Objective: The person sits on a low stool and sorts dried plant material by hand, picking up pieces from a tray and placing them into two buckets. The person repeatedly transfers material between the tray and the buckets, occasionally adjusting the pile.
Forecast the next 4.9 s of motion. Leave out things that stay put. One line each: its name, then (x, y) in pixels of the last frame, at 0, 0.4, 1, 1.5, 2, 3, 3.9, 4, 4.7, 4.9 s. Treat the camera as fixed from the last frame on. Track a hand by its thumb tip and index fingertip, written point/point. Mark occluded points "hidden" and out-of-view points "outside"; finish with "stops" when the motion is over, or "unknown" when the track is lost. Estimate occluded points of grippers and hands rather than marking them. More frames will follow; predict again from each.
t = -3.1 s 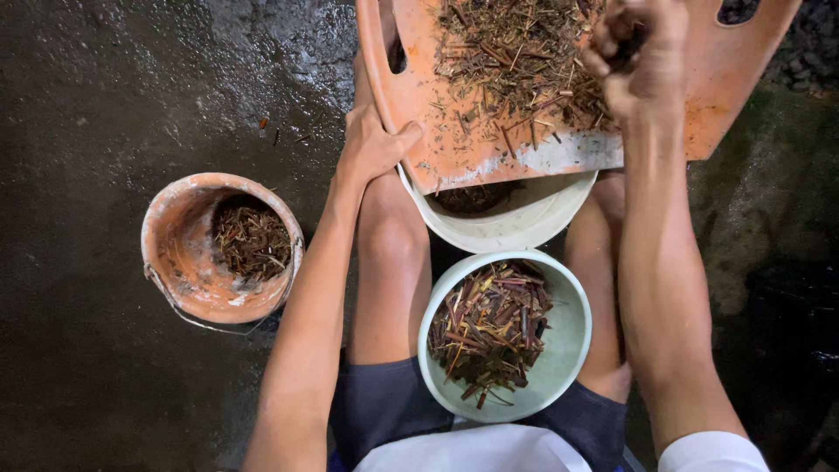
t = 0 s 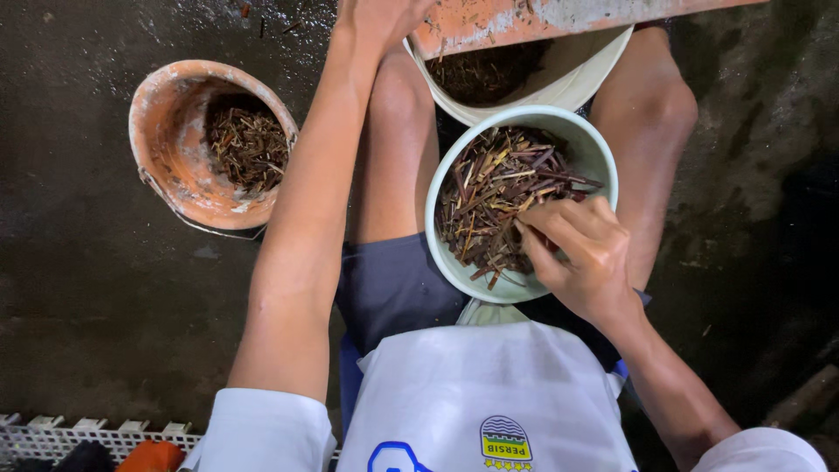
right hand: (528, 230)/(526, 220) (527, 228)/(534, 222) (564, 221)/(552, 226) (531, 236)/(557, 237) outside outside outside outside outside outside

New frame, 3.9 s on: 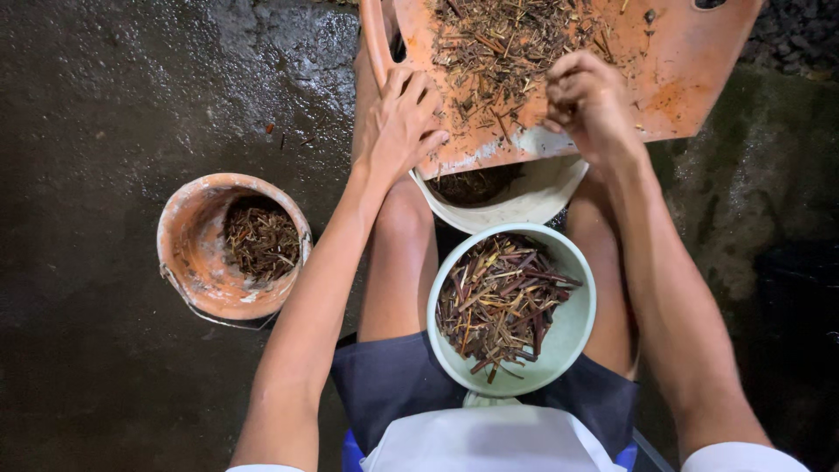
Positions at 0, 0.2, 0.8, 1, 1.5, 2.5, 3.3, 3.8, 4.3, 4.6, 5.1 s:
orange plastic tray: (553, 68) (556, 69) (554, 68) (561, 55) (559, 44) (560, 47) stops
right hand: (557, 88)/(550, 78) (513, 121)/(520, 126) (550, 68)/(553, 61) (490, 80)/(499, 82) (554, 38)/(558, 47) (546, 29)/(560, 28) (478, 98)/(467, 88) (479, 98)/(480, 93) (482, 102)/(481, 96) (488, 91)/(490, 93) (500, 37)/(492, 27)

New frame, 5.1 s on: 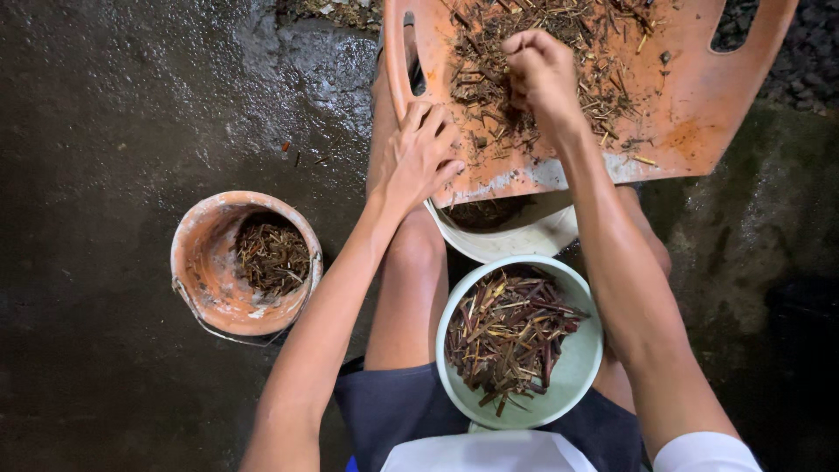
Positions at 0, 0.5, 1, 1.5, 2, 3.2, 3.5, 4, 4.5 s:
orange plastic tray: (579, 84) (581, 82) (583, 81) (583, 80) (582, 79) (582, 76) (581, 74) (583, 63) (583, 63)
right hand: (516, 66)/(508, 57) (528, 45)/(528, 46) (486, 71)/(485, 71) (489, 72)/(487, 71) (497, 32)/(498, 26) (550, 204)/(529, 190) (576, 218)/(566, 209) outside outside

